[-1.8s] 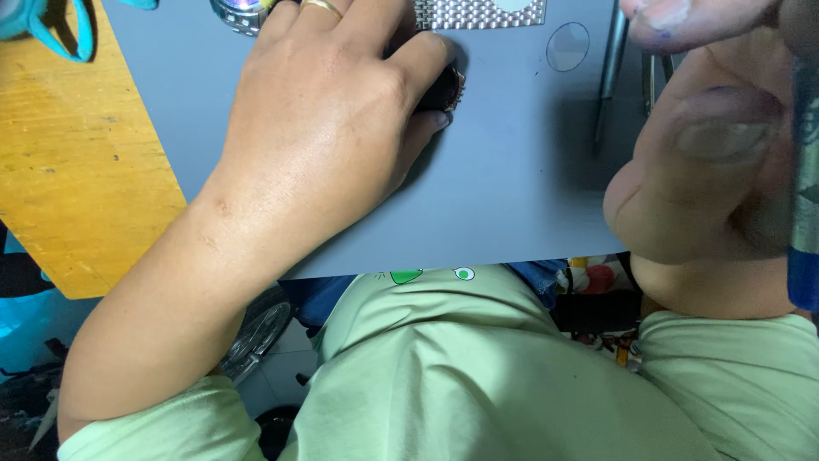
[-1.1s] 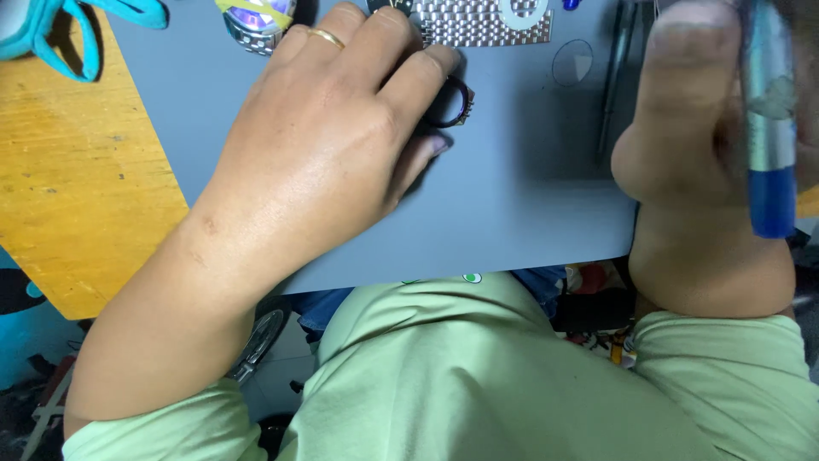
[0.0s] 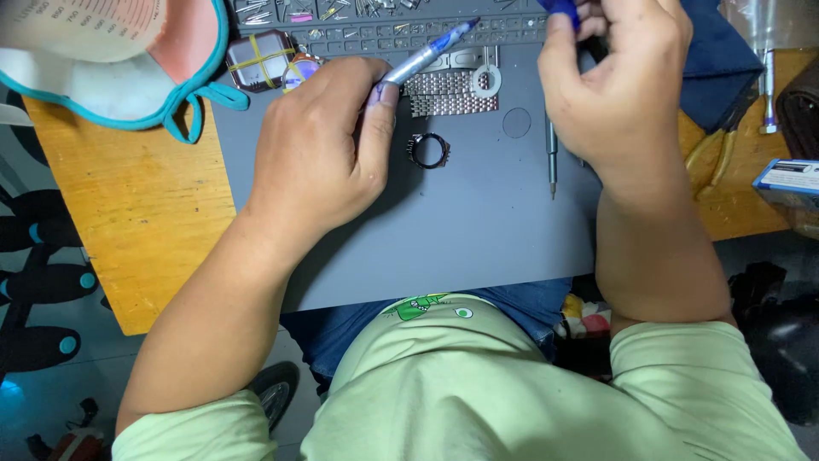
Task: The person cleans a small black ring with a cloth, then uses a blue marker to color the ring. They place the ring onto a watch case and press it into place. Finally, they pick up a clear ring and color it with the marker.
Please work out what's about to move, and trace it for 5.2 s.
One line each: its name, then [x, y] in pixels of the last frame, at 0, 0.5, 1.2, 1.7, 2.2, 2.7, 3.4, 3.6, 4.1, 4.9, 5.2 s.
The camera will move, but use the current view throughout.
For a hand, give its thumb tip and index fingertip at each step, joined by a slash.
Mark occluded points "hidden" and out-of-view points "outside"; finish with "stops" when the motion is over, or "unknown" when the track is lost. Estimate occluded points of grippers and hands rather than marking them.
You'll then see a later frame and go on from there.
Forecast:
black ring-shaped watch case: [429, 151] [429, 151] [429, 151] [429, 151] [451, 141] [441, 112] [463, 143] [470, 166] [463, 164] [463, 140] [453, 147]
blue and silver marker: [412, 64] [424, 100] [600, 39] [574, 65] stops
blue marker cap: [561, 10] [478, 82] [673, 61] [607, 110] stops
left hand: [383, 94]/[386, 81] [406, 116]/[409, 100] [387, 119]/[375, 70] [377, 120]/[366, 95] [385, 123]/[376, 106] [421, 126]/[422, 97] [426, 140]/[426, 128] [437, 154]/[442, 138] [435, 150]/[440, 138] [435, 156]/[430, 115] [433, 145]/[426, 142]
right hand: [560, 14]/outside [502, 77]/[473, 63] [650, 48]/[657, 52] [426, 190]/[410, 109] [448, 161]/[438, 106] [445, 127]/[436, 86] [469, 147]/[464, 101] [469, 157]/[466, 134] [464, 147]/[466, 140] [465, 147]/[466, 132] [459, 150]/[467, 147]

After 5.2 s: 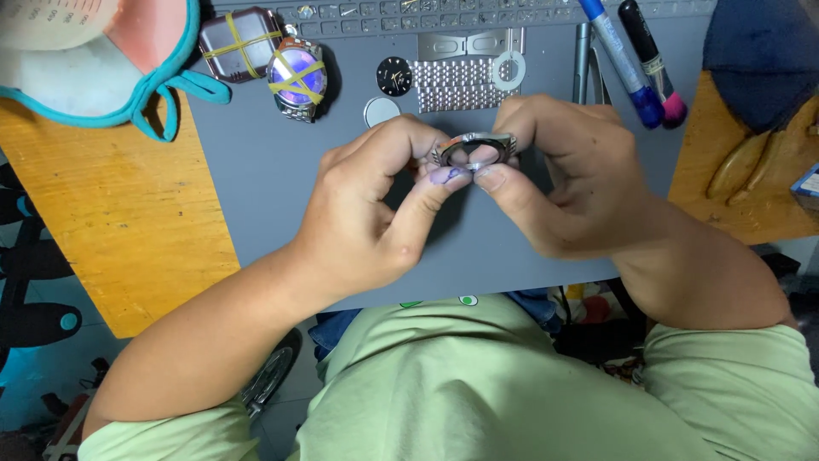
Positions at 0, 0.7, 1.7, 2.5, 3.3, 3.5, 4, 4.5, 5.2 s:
black ring-shaped watch case: [473, 152] [473, 145] [464, 137] [472, 162] [472, 140] [482, 127] [474, 151] [486, 149] [474, 106]
left hand: [455, 171]/[447, 167] [450, 181]/[443, 191] [438, 164]/[445, 171] [443, 173]/[454, 151] [447, 159]/[450, 136] [455, 172]/[459, 129] [453, 169]/[452, 154] [453, 172]/[454, 153] [447, 149]/[449, 110]
right hand: [485, 172]/[495, 172] [477, 172]/[490, 102] [486, 172]/[519, 120] [499, 152]/[501, 134] [487, 142]/[481, 117] [503, 132]/[501, 105] [489, 143]/[479, 139] [503, 156]/[503, 125] [497, 136]/[494, 67]

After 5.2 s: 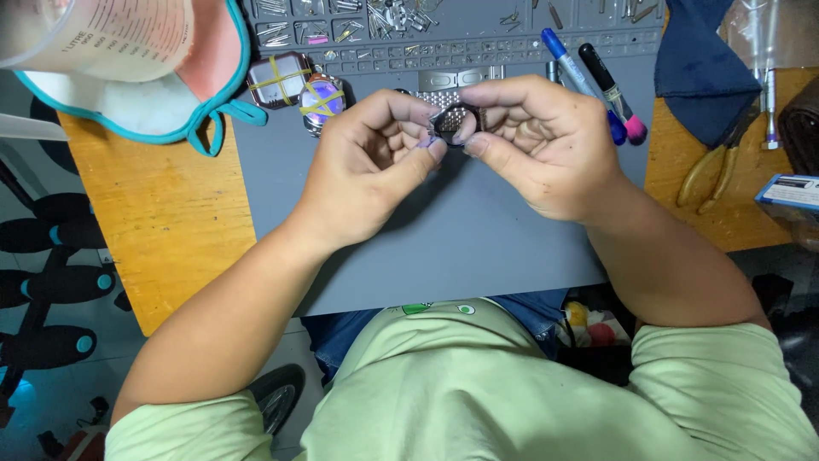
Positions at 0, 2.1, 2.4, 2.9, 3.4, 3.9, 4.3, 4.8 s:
black ring-shaped watch case: [456, 124] [466, 143] [452, 163] [447, 147] [445, 146] [448, 152] [449, 150] [454, 134]
left hand: [437, 155]/[437, 126] [443, 155]/[449, 138] [434, 171]/[445, 155] [423, 160]/[422, 145] [424, 155]/[426, 136] [427, 157]/[434, 139] [436, 160]/[440, 144] [431, 144]/[435, 126]

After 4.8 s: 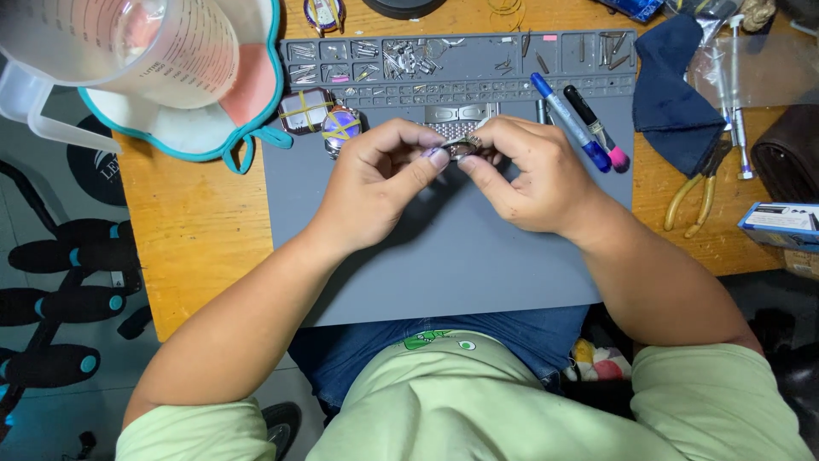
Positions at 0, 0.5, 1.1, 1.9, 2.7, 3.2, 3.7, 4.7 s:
black ring-shaped watch case: [459, 149] [453, 156] [462, 181] [454, 196] [445, 206] stops
blue and silver marker: [571, 122] [571, 122] [571, 122] [571, 122] [571, 122] [571, 122] [554, 110] [531, 100]
clear round watch crystal: [518, 170] [518, 170] [518, 170] [512, 168] [488, 167] [453, 175] [429, 166] [427, 158]
left hand: [440, 158]/[443, 143] [438, 157]/[444, 148] [445, 194]/[451, 182] [441, 190]/[439, 173] [438, 193]/[442, 153] [436, 188]/[441, 173] [428, 174]/[424, 167] [423, 169]/[420, 159]
right hand: [464, 153]/[463, 157] [469, 161]/[477, 176] [510, 137]/[496, 129] [520, 182]/[501, 144] [487, 183]/[488, 148] [465, 184]/[459, 137] [560, 107]/[562, 83] [534, 103]/[516, 93]

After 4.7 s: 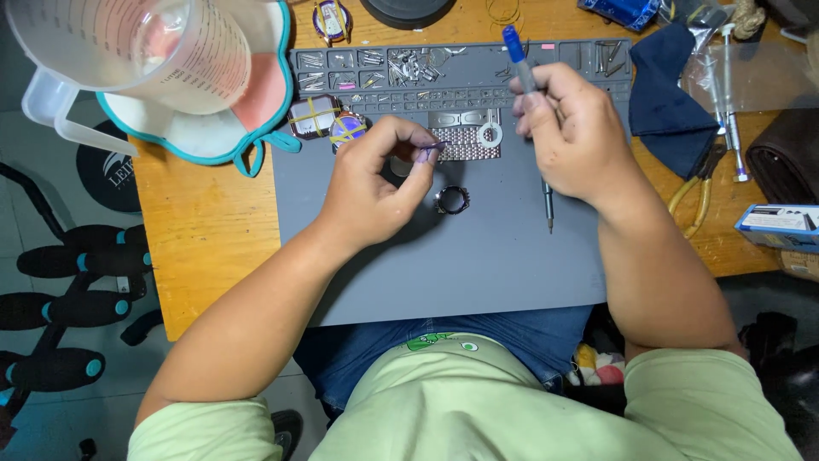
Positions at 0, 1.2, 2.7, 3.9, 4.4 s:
blue and silver marker: [531, 92] [603, 120] [568, 166] stops
clear round watch crystal: [433, 147] [431, 161] [454, 154] stops
left hand: [428, 158]/[426, 148] [425, 165]/[434, 156] [447, 148]/[457, 159] stops
right hand: [533, 97]/[517, 88] [575, 115]/[582, 94] [509, 183]/[523, 152] [502, 184]/[516, 158] [508, 191]/[518, 159]

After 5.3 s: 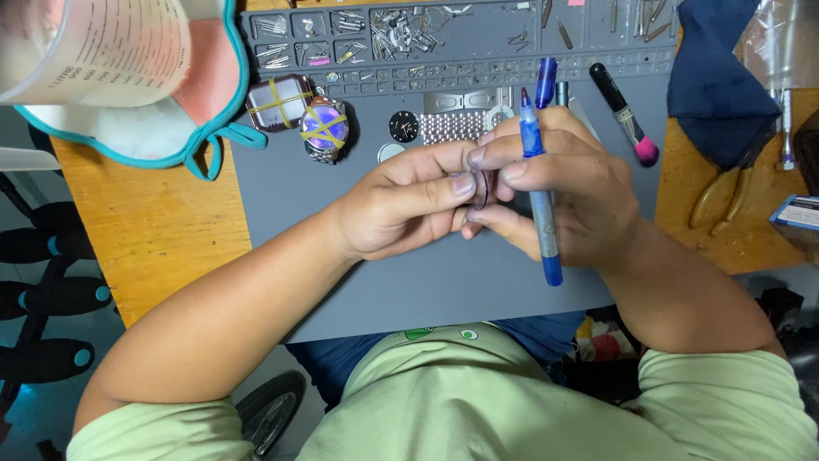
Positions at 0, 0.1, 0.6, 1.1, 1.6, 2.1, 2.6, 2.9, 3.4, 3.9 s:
blue and silver marker: [539, 188] [536, 189] [629, 235] [629, 232] [625, 229] [626, 232] [624, 236] [621, 245] [620, 249] [622, 241]
left hand: [464, 185]/[501, 180] [464, 190]/[503, 179] [461, 189]/[486, 190] [460, 186]/[477, 186] [460, 185]/[477, 187] [460, 184]/[477, 185] [460, 179]/[479, 183] [459, 175]/[479, 181] [458, 172]/[479, 178] [465, 188]/[480, 194]
right hand: [473, 212]/[517, 175] [474, 211]/[514, 176] [547, 221]/[563, 180] [534, 218]/[547, 190] [536, 220]/[542, 192] [538, 222]/[539, 194] [530, 225]/[534, 201] [527, 231]/[536, 205] [527, 237]/[537, 206] [531, 217]/[541, 193]

